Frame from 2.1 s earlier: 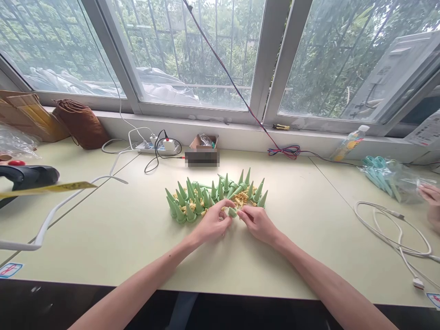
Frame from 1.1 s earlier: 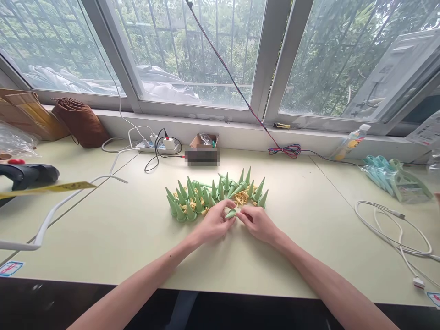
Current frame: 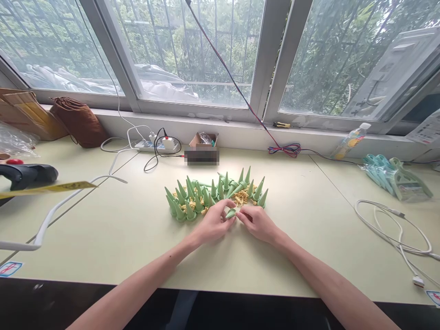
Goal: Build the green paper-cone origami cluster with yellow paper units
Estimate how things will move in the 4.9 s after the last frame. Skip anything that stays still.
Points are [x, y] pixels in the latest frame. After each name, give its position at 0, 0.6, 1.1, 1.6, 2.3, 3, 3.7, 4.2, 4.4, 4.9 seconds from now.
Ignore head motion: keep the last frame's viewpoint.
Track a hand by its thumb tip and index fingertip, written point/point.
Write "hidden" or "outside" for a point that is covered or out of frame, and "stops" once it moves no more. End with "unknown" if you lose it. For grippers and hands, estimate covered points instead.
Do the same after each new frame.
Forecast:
left hand: [237, 216]/[237, 211] [238, 217]/[239, 212] [237, 216]/[239, 214] [236, 212]/[235, 215] stops
right hand: [237, 213]/[247, 223] [240, 210]/[249, 222] [241, 207]/[248, 222] [240, 210]/[240, 216] [241, 208]/[251, 221] [242, 208]/[240, 211] [240, 211]/[238, 206] [241, 210]/[239, 214] [241, 210]/[241, 217] [241, 208]/[238, 212]

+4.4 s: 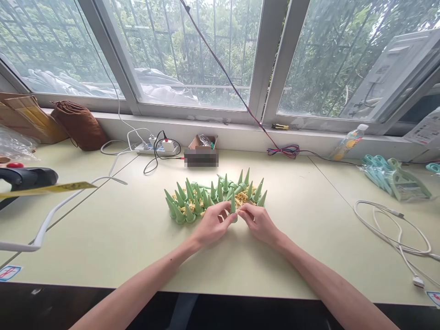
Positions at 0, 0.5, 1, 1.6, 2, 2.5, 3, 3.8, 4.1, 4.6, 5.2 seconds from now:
right hand: [240, 211]/[240, 219] [240, 210]/[238, 213] [239, 211]/[237, 215] [239, 211]/[236, 214] [239, 212]/[237, 216] [239, 212]/[238, 216] [239, 211]/[239, 221] [239, 212]/[245, 224] stops

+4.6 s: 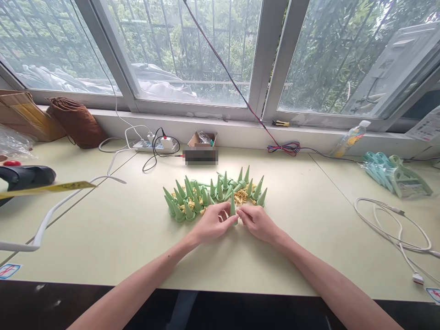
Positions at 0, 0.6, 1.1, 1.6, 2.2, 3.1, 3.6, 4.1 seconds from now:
right hand: [239, 210]/[245, 223] [239, 212]/[248, 222] [239, 212]/[247, 222] [240, 210]/[247, 220] [240, 207]/[243, 217] [240, 207]/[238, 209] [242, 207]/[246, 219] [241, 207]/[242, 215]

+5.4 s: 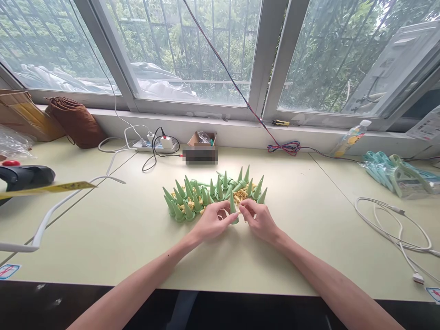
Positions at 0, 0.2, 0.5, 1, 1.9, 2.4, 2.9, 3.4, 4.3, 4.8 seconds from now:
right hand: [241, 208]/[240, 213] [242, 208]/[241, 215] [242, 208]/[241, 215] [241, 206]/[240, 209] [240, 209]/[244, 219] [240, 208]/[245, 220] [240, 209]/[248, 220] [239, 212]/[247, 222] [240, 208]/[245, 218] [241, 207]/[249, 219]

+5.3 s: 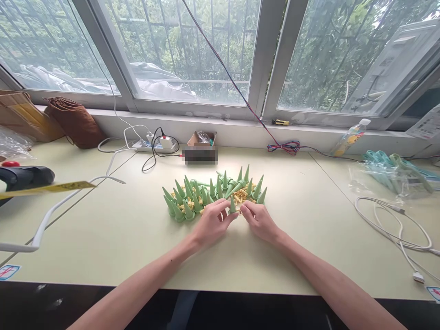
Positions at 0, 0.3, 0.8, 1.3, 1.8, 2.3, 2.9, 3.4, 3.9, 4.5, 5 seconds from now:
right hand: [241, 206]/[247, 218] [239, 209]/[240, 216] [240, 208]/[251, 219] [241, 208]/[252, 220] [242, 205]/[251, 222] [243, 205]/[246, 220] [240, 208]/[239, 206] [240, 209]/[238, 212] [241, 207]/[247, 218] [240, 209]/[243, 218] [239, 210]/[241, 219]

